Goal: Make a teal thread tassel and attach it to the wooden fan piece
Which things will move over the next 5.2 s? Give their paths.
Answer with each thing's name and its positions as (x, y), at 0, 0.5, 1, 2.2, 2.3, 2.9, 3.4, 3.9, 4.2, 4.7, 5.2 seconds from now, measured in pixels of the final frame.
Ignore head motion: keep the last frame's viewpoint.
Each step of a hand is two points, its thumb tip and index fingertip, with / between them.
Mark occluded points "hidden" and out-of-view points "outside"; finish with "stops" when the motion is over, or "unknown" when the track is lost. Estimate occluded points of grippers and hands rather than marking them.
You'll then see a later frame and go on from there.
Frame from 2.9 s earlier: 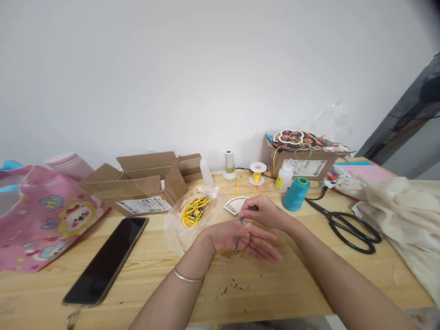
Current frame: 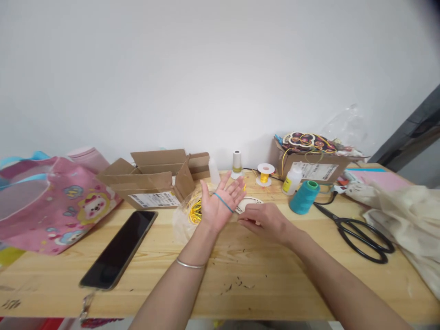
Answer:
teal thread bundle: (223, 203) (225, 203) (243, 218) (226, 213) (222, 204) (231, 206) (242, 217) (247, 219) (246, 221) (247, 227) (236, 220)
left hand: (202, 179)/(231, 171) (204, 180)/(231, 172) (229, 187)/(267, 199) (207, 184)/(242, 180) (197, 182)/(224, 169) (216, 181)/(239, 176) (233, 188)/(263, 193) (236, 190)/(264, 197) (236, 191)/(267, 204) (243, 195)/(278, 221) (221, 188)/(258, 188)
right hand: (242, 220)/(242, 223) (245, 222)/(245, 226) (248, 216)/(245, 213) (241, 213)/(241, 222) (241, 212)/(241, 221) (244, 216)/(240, 215) (245, 216)/(245, 214) (245, 216)/(245, 214) (247, 215)/(249, 213) (244, 203)/(249, 204) unknown

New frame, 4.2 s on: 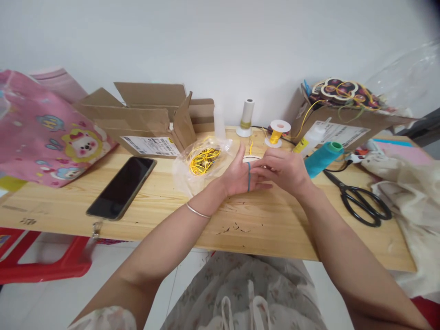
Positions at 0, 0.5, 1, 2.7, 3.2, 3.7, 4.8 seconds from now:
teal thread bundle: (249, 176) (249, 182) (239, 173) (240, 169) (238, 168) (231, 160) (254, 184)
left hand: (242, 144)/(276, 160) (249, 149)/(286, 178) (225, 137)/(271, 140) (246, 152)/(259, 152) (226, 134)/(256, 126) (213, 133)/(240, 125) (250, 151)/(291, 187)
right hand: (253, 170)/(253, 169) (250, 157)/(255, 160) unknown

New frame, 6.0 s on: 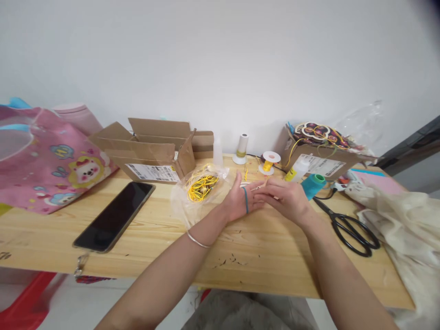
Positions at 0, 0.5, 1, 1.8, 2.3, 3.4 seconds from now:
teal thread bundle: (246, 200) (255, 214) (240, 197) (244, 199) (251, 211) (244, 205)
left hand: (238, 172)/(268, 183) (256, 183)/(288, 215) (226, 168)/(261, 170) (237, 171)/(263, 177) (247, 180)/(282, 206) (253, 187)/(274, 191)
right hand: (258, 196)/(254, 194) (258, 188)/(256, 189) (247, 201)/(244, 200) (252, 199)/(245, 197) (257, 191)/(253, 191) (254, 190)/(246, 191)

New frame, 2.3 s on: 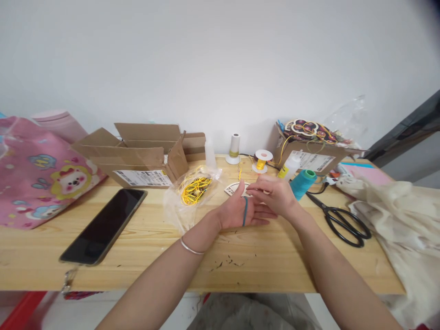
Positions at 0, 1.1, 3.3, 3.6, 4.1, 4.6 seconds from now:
teal thread bundle: (245, 211) (237, 205) (237, 203) (237, 207) (222, 189) (244, 205)
left hand: (240, 180)/(275, 204) (245, 187)/(266, 189) (246, 188)/(252, 196) (244, 186)/(254, 195) (203, 164)/(226, 155) (235, 175)/(264, 186)

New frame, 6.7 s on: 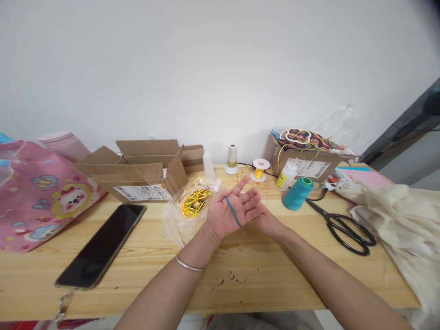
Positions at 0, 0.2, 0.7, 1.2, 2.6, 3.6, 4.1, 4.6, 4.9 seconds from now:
teal thread bundle: (232, 212) (222, 201) (222, 200) (245, 219) (234, 210) (220, 200) (223, 202) (227, 204) (224, 200)
left hand: (234, 189)/(248, 174) (215, 180)/(226, 165) (209, 175)/(228, 169) (236, 188)/(271, 205) (232, 184)/(252, 183) (214, 183)/(220, 170) (221, 181)/(231, 168) (217, 178)/(236, 167) (206, 176)/(229, 167)
right hand: (240, 207)/(231, 210) (236, 224)/(239, 233) (245, 217)/(247, 223) (252, 209)/(248, 209) unknown

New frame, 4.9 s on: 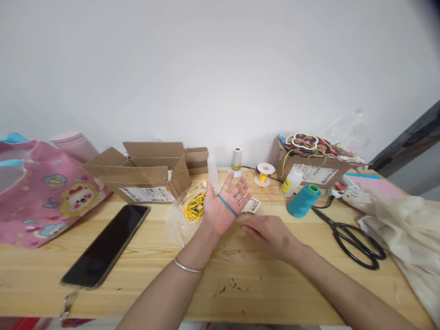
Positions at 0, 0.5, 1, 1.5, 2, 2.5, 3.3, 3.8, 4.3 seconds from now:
teal thread bundle: (228, 205) (246, 227) (246, 229) (239, 224) (241, 239) (232, 214) (251, 225) (255, 238) (235, 217)
left hand: (210, 180)/(234, 171) (234, 190)/(259, 204) (253, 204)/(281, 218) (252, 211)/(271, 215) (248, 225)/(283, 232) (230, 190)/(251, 181) (241, 192)/(269, 204) (252, 201)/(293, 241) (216, 185)/(253, 182)
right hand: (246, 227)/(243, 231) (243, 211)/(245, 211) (241, 208)/(244, 211) (273, 197)/(274, 199) (258, 201)/(249, 199) (241, 225)/(234, 229) (253, 220)/(252, 221) (252, 216)/(256, 222) (243, 225)/(240, 231)

